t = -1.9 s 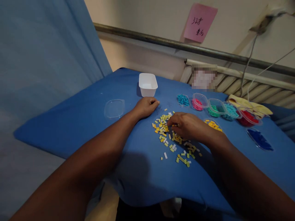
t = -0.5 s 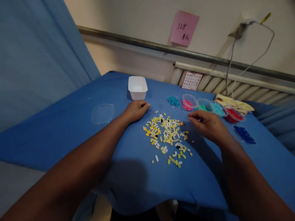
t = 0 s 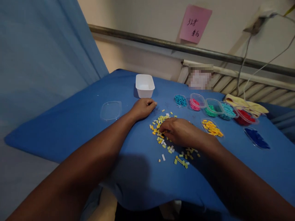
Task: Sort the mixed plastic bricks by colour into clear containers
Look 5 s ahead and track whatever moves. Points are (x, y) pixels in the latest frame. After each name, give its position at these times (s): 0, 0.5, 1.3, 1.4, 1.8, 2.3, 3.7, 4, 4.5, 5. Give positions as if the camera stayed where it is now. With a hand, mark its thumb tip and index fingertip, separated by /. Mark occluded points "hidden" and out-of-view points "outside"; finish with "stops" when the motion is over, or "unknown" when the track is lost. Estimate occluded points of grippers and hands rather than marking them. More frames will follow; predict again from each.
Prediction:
right hand: (167, 134)/(160, 134) (166, 133)/(159, 134) (212, 122)/(208, 121) (210, 118)/(207, 118) (170, 123)/(165, 124) (160, 125)/(153, 126) (213, 124)/(209, 121) (184, 127)/(182, 128) (156, 134)/(153, 136) (161, 138)/(152, 137)

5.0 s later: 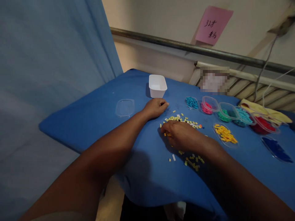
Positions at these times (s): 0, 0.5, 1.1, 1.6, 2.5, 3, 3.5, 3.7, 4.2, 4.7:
right hand: (172, 137)/(163, 134) (200, 125)/(196, 121) (202, 127)/(200, 126) (175, 135)/(173, 136) (168, 129)/(167, 129) (163, 129)/(162, 129) (227, 132)/(223, 128) (226, 134)/(221, 131) (205, 138)/(200, 137) (173, 146)/(175, 151)

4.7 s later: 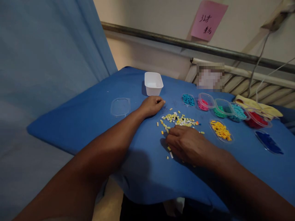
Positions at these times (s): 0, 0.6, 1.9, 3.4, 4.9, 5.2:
left hand: (165, 102)/(163, 107) (165, 102)/(163, 107) (166, 101)/(163, 105) (162, 120)/(165, 121) (191, 132)/(189, 130) (192, 129)/(190, 125)
right hand: (170, 144)/(173, 149) (163, 133)/(163, 137) (201, 139)/(196, 138) (188, 140)/(189, 145) (195, 134)/(189, 130) (193, 131)/(190, 128)

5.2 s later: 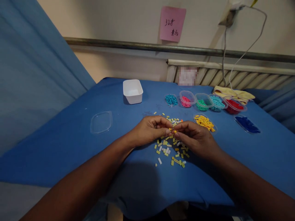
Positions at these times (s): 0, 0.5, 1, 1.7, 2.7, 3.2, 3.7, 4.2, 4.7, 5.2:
left hand: (173, 133)/(172, 129) (175, 131)/(173, 128) (176, 133)/(174, 131) (174, 130)/(170, 126) (173, 132)/(171, 129) (175, 136)/(173, 132) (174, 139)/(171, 134) (176, 135)/(171, 129) (155, 111)/(155, 110) (156, 114)/(157, 114)
right hand: (175, 135)/(173, 131) (175, 133)/(174, 132) (176, 133)/(175, 134) (175, 142)/(174, 141) (177, 146)/(176, 149) (175, 136)/(174, 136) (175, 138)/(173, 138) (176, 137)/(172, 134) (178, 149)/(177, 151) (181, 141)/(179, 143)

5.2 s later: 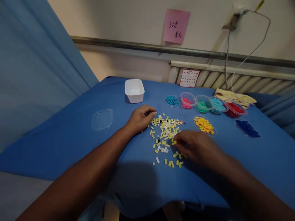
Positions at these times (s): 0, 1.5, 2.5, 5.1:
clear lid of yellow bricks: (204, 125) (204, 125) (204, 125) (226, 122)
left hand: (156, 114)/(157, 114) (148, 120)/(152, 121) (154, 116)/(154, 111) unknown
right hand: (180, 142)/(178, 143) (168, 155)/(160, 137) (174, 134)/(171, 119) (223, 127)/(235, 124)

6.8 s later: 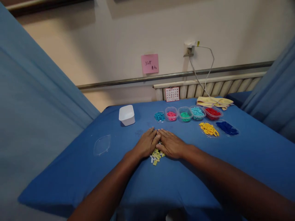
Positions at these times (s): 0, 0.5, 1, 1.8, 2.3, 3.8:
clear plastic lid: (102, 145) (102, 145) (101, 150) (106, 150) (180, 134) (186, 134)
pile of pale yellow and white bricks: (158, 150) (158, 143) (158, 151) (158, 151) (158, 151) (160, 147)
left hand: (160, 137)/(159, 131) (167, 168)/(167, 149) (109, 154)/(104, 155) (110, 154)/(107, 164) (181, 146)/(179, 145) (163, 141)/(161, 132)
right hand: (155, 147)/(157, 133) (177, 142)/(172, 142) unknown

